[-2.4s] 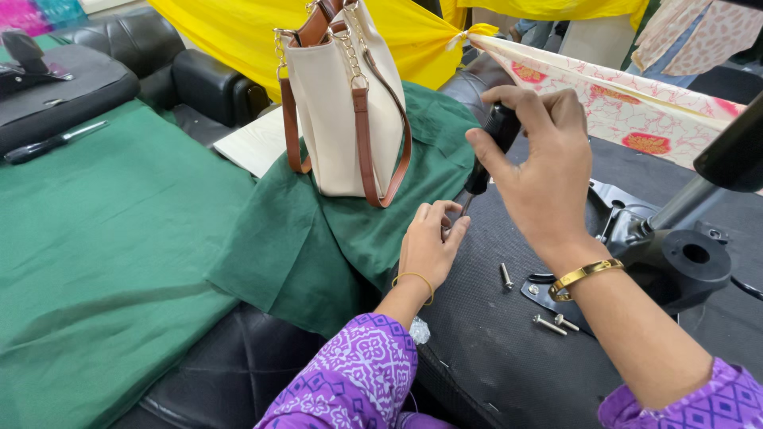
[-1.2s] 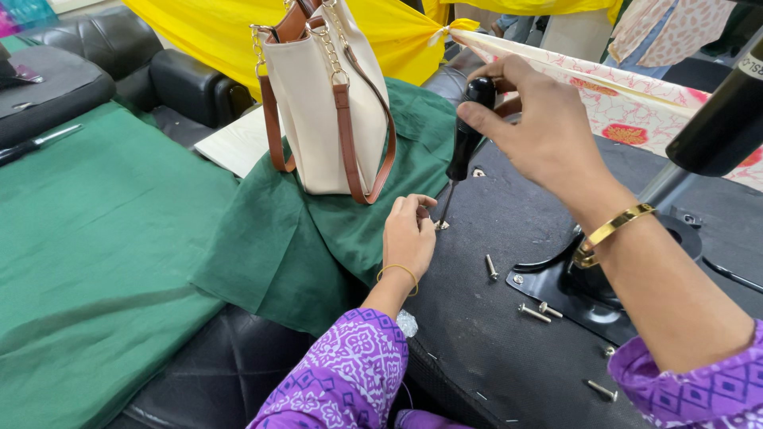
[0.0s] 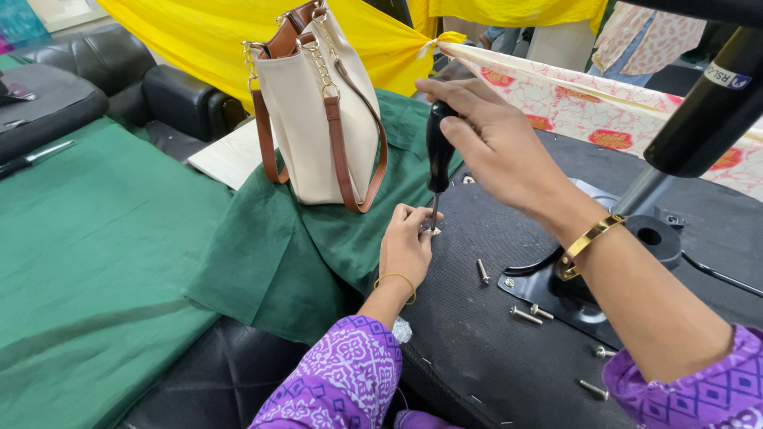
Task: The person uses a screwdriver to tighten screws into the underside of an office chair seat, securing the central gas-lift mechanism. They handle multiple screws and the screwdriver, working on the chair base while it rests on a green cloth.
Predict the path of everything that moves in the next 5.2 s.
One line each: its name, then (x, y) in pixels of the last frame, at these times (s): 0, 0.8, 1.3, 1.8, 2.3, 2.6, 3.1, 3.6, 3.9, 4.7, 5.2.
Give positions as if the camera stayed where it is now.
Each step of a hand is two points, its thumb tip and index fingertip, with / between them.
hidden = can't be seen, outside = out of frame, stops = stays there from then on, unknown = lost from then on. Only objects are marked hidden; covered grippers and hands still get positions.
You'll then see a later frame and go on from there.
left hand: (429, 231)/(439, 216) (437, 220)/(440, 226) (440, 224)/(436, 227) (441, 224)/(435, 225) (439, 225)/(434, 223) (437, 235)/(436, 220) (439, 232)/(437, 218) (441, 227)/(437, 223) (439, 222)/(438, 223) stops
right hand: (448, 124)/(426, 89) (453, 116)/(451, 85) (438, 131)/(441, 94) (432, 137)/(468, 102) (447, 135)/(451, 88) (448, 108)/(459, 82) (447, 118)/(482, 76) (437, 114)/(478, 91) (451, 133)/(435, 105) (454, 127)/(451, 93) (466, 125)/(446, 95)

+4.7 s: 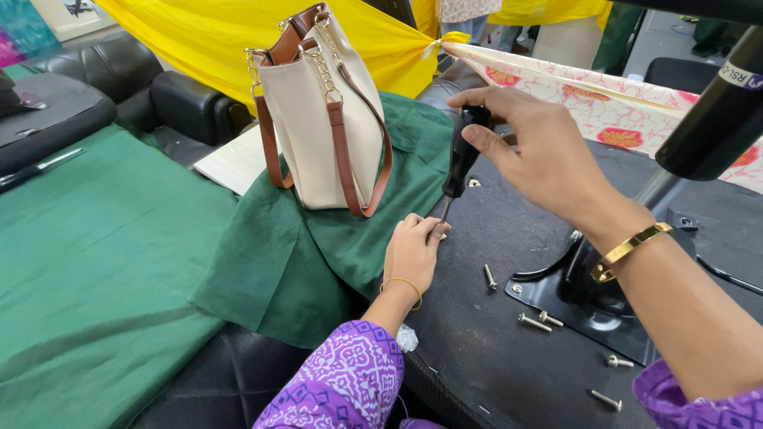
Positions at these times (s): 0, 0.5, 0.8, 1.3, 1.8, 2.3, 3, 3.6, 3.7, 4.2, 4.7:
right hand: (461, 136)/(458, 101) (474, 134)/(453, 103) (446, 129)/(464, 94) (446, 124)/(493, 104) (451, 131)/(453, 101) (463, 119)/(472, 97) (453, 129)/(457, 104) (437, 128)/(440, 100) (439, 127)/(453, 100) (447, 139)/(450, 106) (418, 136)/(453, 104)

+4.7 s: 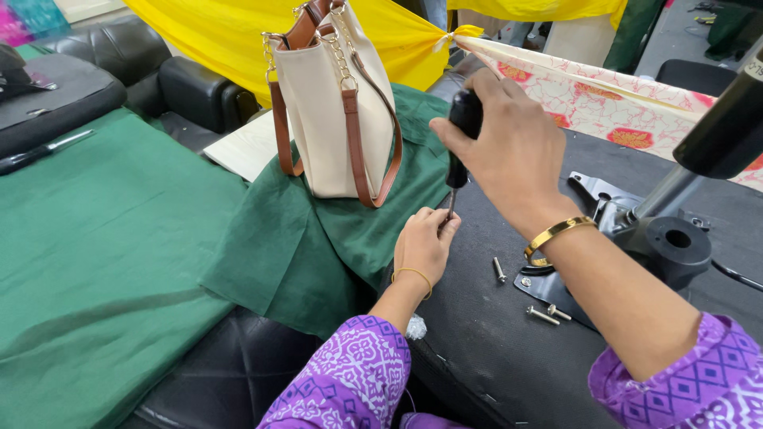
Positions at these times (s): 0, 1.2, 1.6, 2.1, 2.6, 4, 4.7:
black-handled screwdriver: (458, 164) (455, 165) (463, 158) (477, 181) (719, 392) outside outside
silver screw: hidden hidden hidden hidden (515, 231) (528, 309) hidden
silver screw: (498, 271) (498, 271) (498, 271) (498, 271) (498, 271) (554, 307) hidden
left hand: (456, 219)/(453, 220) (450, 215)/(452, 222) (454, 213)/(447, 221) (462, 219)/(454, 221) (516, 243)/(522, 227) (550, 325)/(552, 293) (581, 316)/(570, 311)
right hand: (434, 125)/(471, 93) (438, 115)/(453, 97) (448, 107)/(482, 100) (461, 145)/(506, 136) (748, 411)/outside outside outside

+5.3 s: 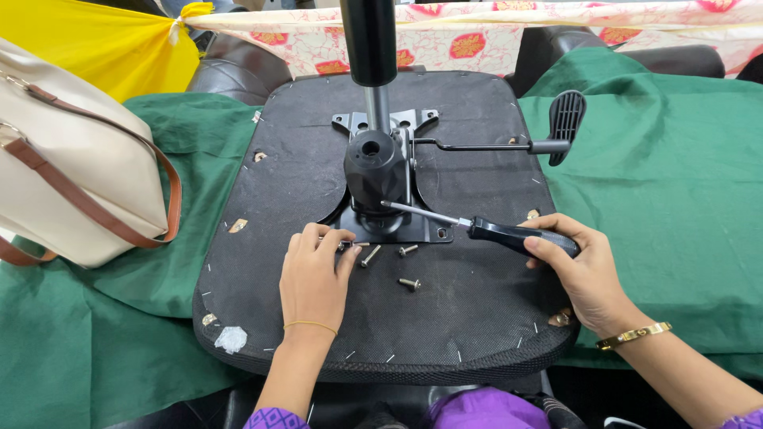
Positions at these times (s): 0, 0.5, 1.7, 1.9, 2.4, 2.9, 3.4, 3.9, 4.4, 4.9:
black-handled screwdriver: (491, 231) (509, 208) (578, 192) (541, 180) (500, 182) (475, 178) (466, 177) (469, 178) stops
left hand: (358, 247)/(349, 237) (445, 226)/(444, 217) (441, 237)/(440, 220) (439, 239)/(440, 227) (438, 238)/(439, 227) (444, 238)/(435, 229) stops
right hand: (528, 243)/(521, 236) (549, 220)/(543, 214) (633, 174)/(618, 166) (573, 157)/(562, 148) (500, 172)/(502, 144) (472, 165)/(491, 104) (459, 163)/(490, 89) (458, 162)/(489, 87) (466, 148)/(498, 77) (465, 151)/(498, 79)

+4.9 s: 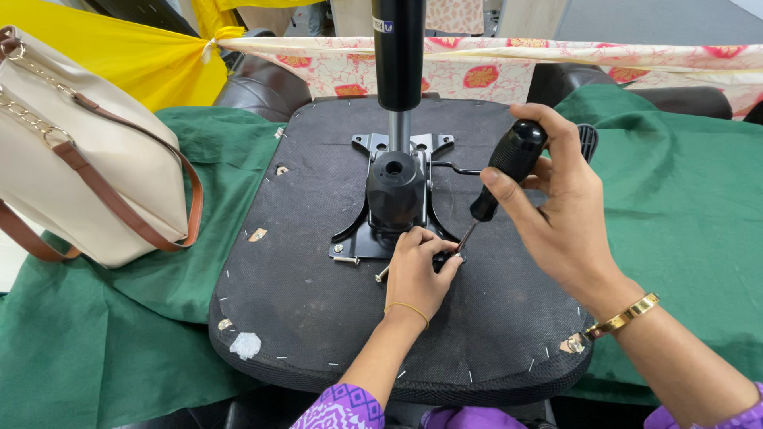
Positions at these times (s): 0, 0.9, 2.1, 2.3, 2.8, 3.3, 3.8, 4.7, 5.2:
black-handled screwdriver: (491, 195) (487, 191) (484, 183) (477, 186) (474, 185) (454, 181) (461, 179) (464, 179) (458, 184)
right hand: (486, 175)/(518, 113) (524, 129)/(526, 113) (515, 130)/(502, 105) (496, 128)/(486, 103) (498, 124)/(483, 102) (439, 112)/(445, 96) (445, 119)/(465, 99) (452, 120)/(475, 100) (471, 124)/(464, 106)

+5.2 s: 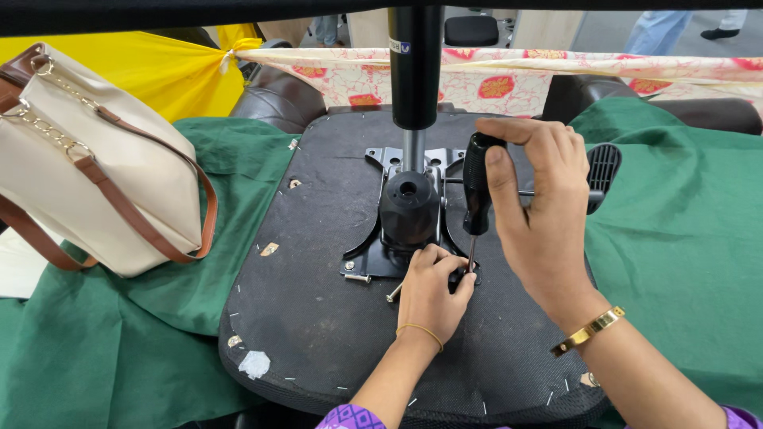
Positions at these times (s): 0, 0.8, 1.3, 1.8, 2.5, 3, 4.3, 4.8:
black-handled screwdriver: (477, 210) (478, 211) (475, 206) (472, 208) (471, 207) (468, 210) (489, 208) (499, 209)
right hand: (492, 149)/(485, 131) (497, 161)/(486, 128) (475, 151)/(478, 129) (493, 156)/(474, 132) (483, 159)/(469, 128) (449, 155)/(459, 132) (487, 151)/(494, 120) (489, 158)/(532, 125)

